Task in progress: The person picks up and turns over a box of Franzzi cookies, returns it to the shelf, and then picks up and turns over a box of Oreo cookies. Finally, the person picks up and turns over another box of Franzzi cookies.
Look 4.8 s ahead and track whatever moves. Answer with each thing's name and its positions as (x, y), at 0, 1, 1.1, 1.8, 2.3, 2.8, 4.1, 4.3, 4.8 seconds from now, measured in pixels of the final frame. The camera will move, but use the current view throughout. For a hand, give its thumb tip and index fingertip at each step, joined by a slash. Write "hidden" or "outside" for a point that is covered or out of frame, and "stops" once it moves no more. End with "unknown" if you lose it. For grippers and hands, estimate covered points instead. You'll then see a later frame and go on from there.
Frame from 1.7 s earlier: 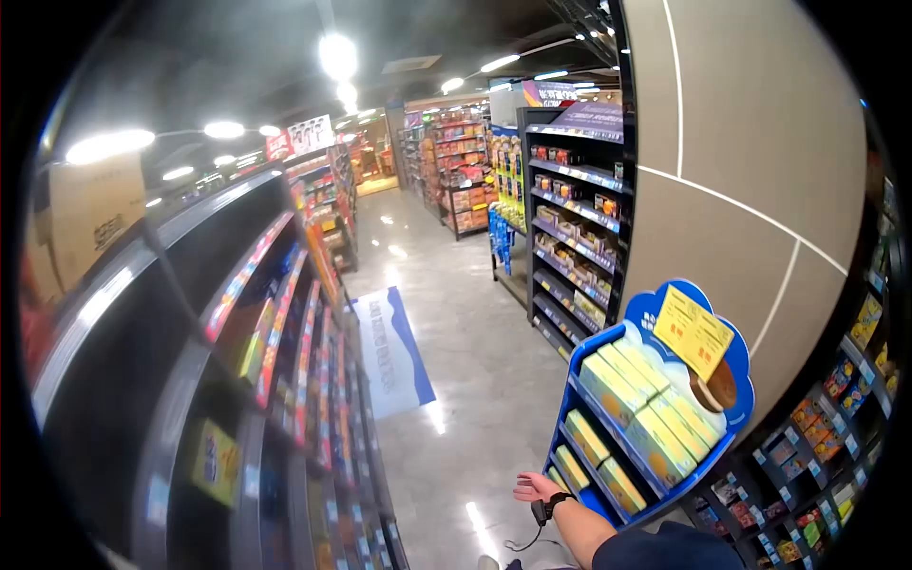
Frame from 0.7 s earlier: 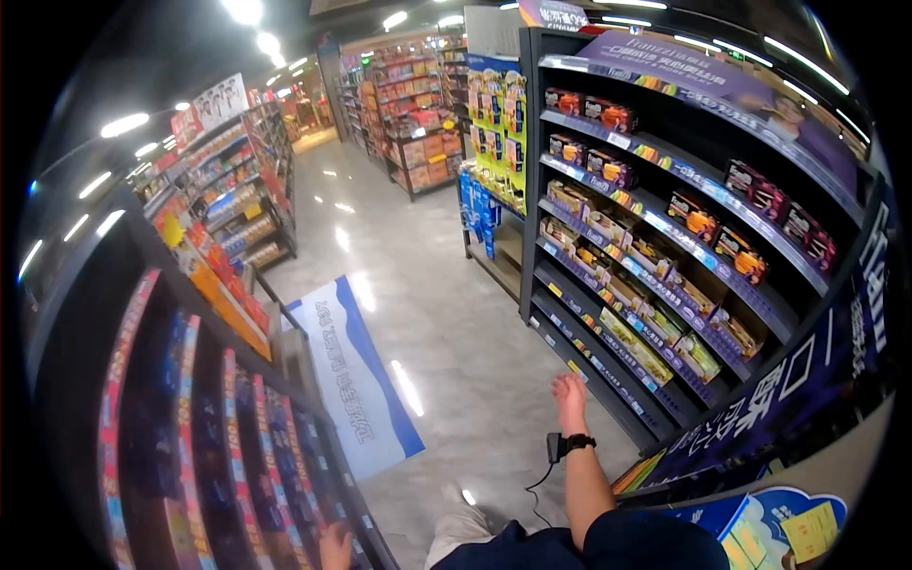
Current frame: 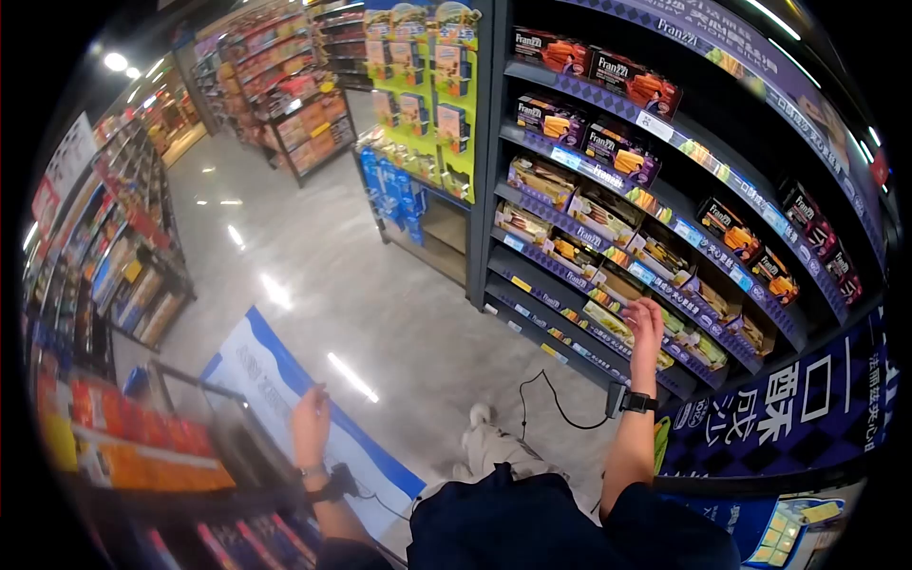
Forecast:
black and purple Franzzi cookie box: (549, 120) (549, 120) (549, 120) (549, 120) (549, 120) (549, 120) (538, 132) (534, 140) (527, 155)
left hand: (325, 400)/(321, 384) (382, 187)/(389, 181) (390, 176)/(398, 169) (427, 157)/(438, 152) (485, 150)/(496, 143) (497, 146)/(508, 135) (507, 119)/(504, 96) (508, 124)/(509, 108) (497, 132)/(507, 127)
right hand: (644, 303)/(641, 294) (592, 180)/(592, 178) (602, 182)/(601, 181) (564, 176)/(577, 173) (614, 172)/(592, 154) (626, 173)/(595, 144) (565, 143)/(593, 133) (564, 142)/(590, 137) (563, 150)/(578, 146)

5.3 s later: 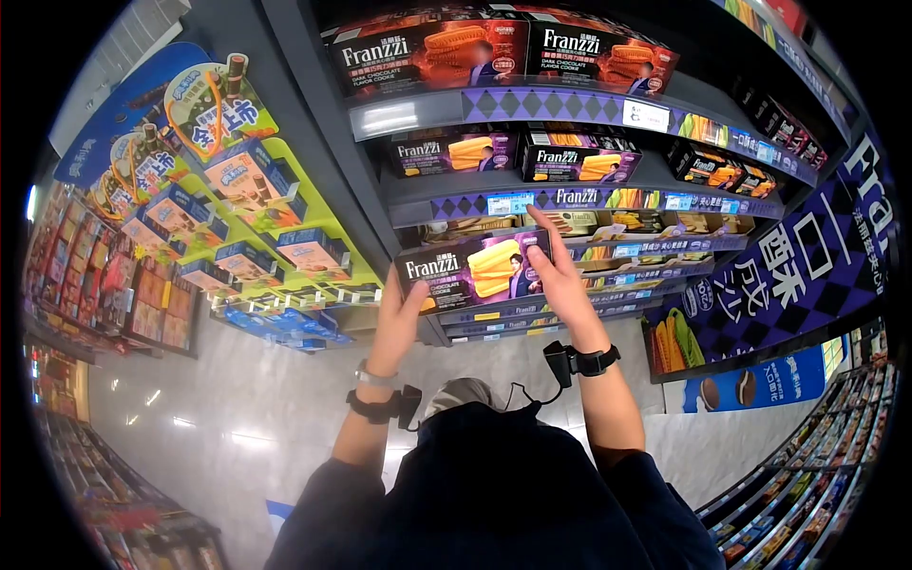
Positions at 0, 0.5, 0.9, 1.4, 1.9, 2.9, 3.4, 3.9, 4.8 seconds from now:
black and purple Franzzi cookie box: (473, 271) (437, 246) (474, 268) (476, 279) (478, 282) (463, 177) (464, 149) (464, 159) (465, 160)
left hand: (424, 279)/(413, 247) (425, 294)/(389, 261) (434, 298)/(424, 269) (405, 279)/(408, 255) (405, 278)/(412, 257) (433, 216)/(419, 172) (468, 166)/(453, 122) (493, 164)/(471, 119) (498, 164)/(470, 132)
right hand: (528, 242)/(531, 203) (473, 291)/(482, 231) (530, 258)/(513, 245) (543, 257)/(525, 256) (544, 262)/(524, 258) (498, 197)/(506, 162) (516, 163)/(529, 127) (553, 126)/(558, 111) (561, 124)/(565, 111)

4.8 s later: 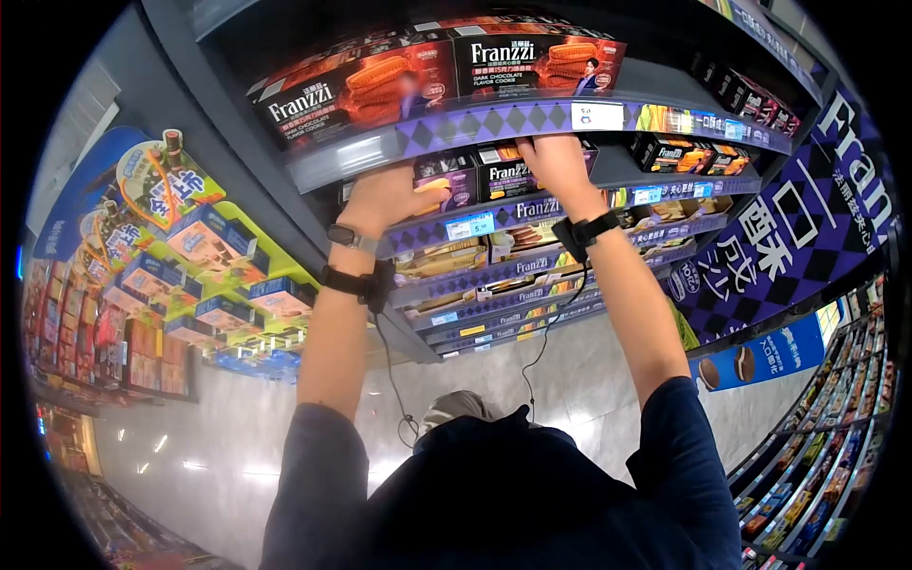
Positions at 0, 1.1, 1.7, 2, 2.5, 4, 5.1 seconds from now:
left hand: (448, 190)/(419, 159) (439, 240)/(441, 210) (429, 271)/(433, 238) (442, 278)/(434, 239) (431, 306)/(425, 262) (419, 363)/(415, 346) (404, 371)/(396, 349)
right hand: (511, 137)/(514, 122) (503, 234)/(496, 206) (503, 239)/(490, 216) (501, 237)/(490, 215) (500, 238)/(491, 214) (505, 253)/(489, 215) (589, 234)/(516, 229)

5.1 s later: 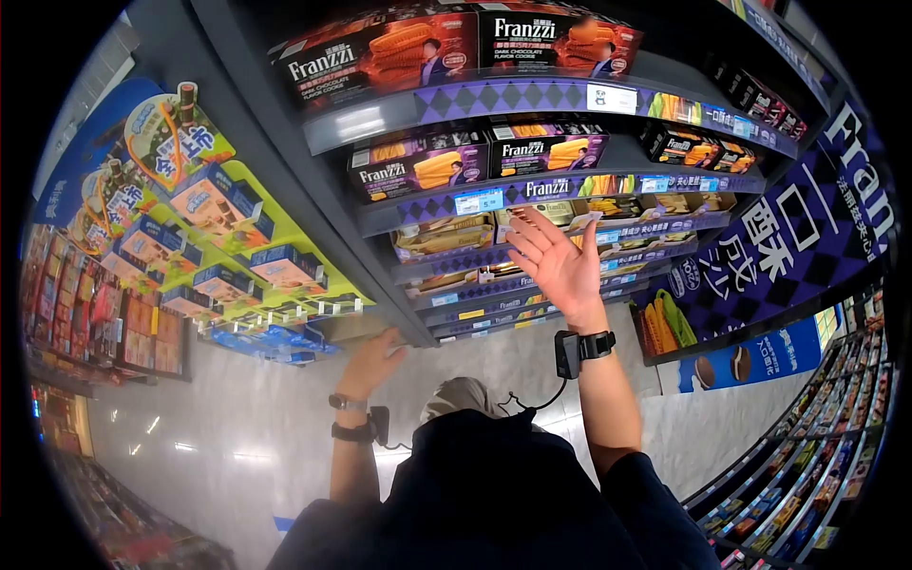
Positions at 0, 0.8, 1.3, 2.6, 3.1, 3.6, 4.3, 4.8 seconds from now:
left hand: (404, 347)/(396, 326) (397, 373)/(388, 351) (400, 374)/(392, 352) (375, 328)/(370, 304) (347, 245)/(328, 215) (347, 243)/(328, 215) (353, 246)/(326, 214) (353, 248)/(325, 214)
right hand: (598, 215)/(526, 205) (596, 275)/(585, 267) (592, 286)/(584, 279) (576, 296)/(571, 288) (583, 290)/(576, 284) (552, 282)/(547, 276) (538, 280)/(530, 274) (544, 283)/(535, 278)

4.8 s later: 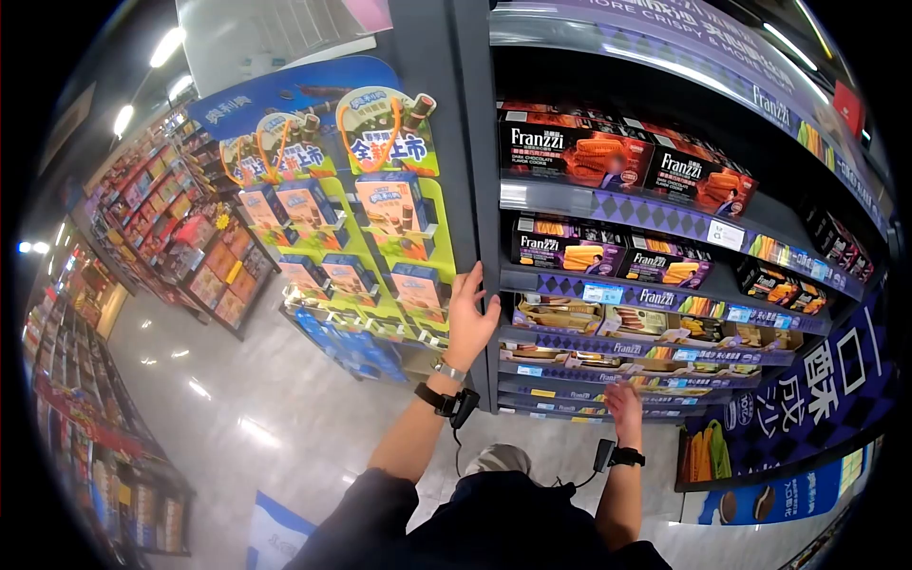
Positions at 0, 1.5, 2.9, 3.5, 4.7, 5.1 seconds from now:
left hand: (493, 294)/(481, 258) (424, 380)/(424, 362) (451, 334)/(451, 316) (440, 340)/(448, 320) (439, 360)/(438, 341) (445, 355)/(443, 338)
right hand: (625, 380)/(618, 374) (612, 383)/(611, 375) (640, 386)/(640, 380) (642, 390)/(640, 384) (627, 375)/(626, 369) (622, 364)/(626, 348)

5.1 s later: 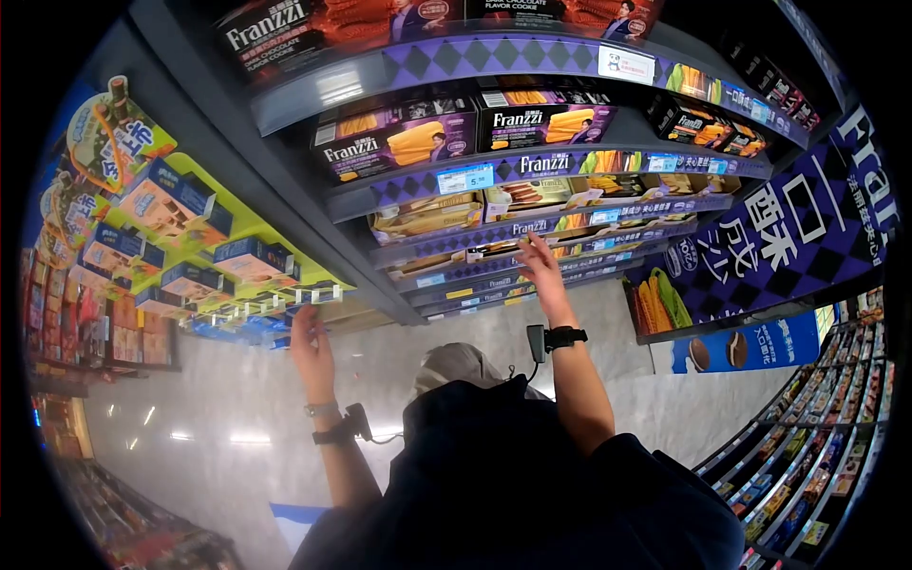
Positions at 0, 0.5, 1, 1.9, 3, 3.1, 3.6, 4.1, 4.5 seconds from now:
left hand: (317, 319)/(308, 300) (355, 296)/(349, 275) (352, 320)/(346, 301) (351, 319)/(348, 301) (345, 348)/(343, 331) (344, 349)/(343, 333) (356, 344)/(355, 326) (364, 351)/(363, 335) (356, 351)/(355, 335)
right hand: (528, 250)/(529, 228) (520, 252)/(533, 213) stops

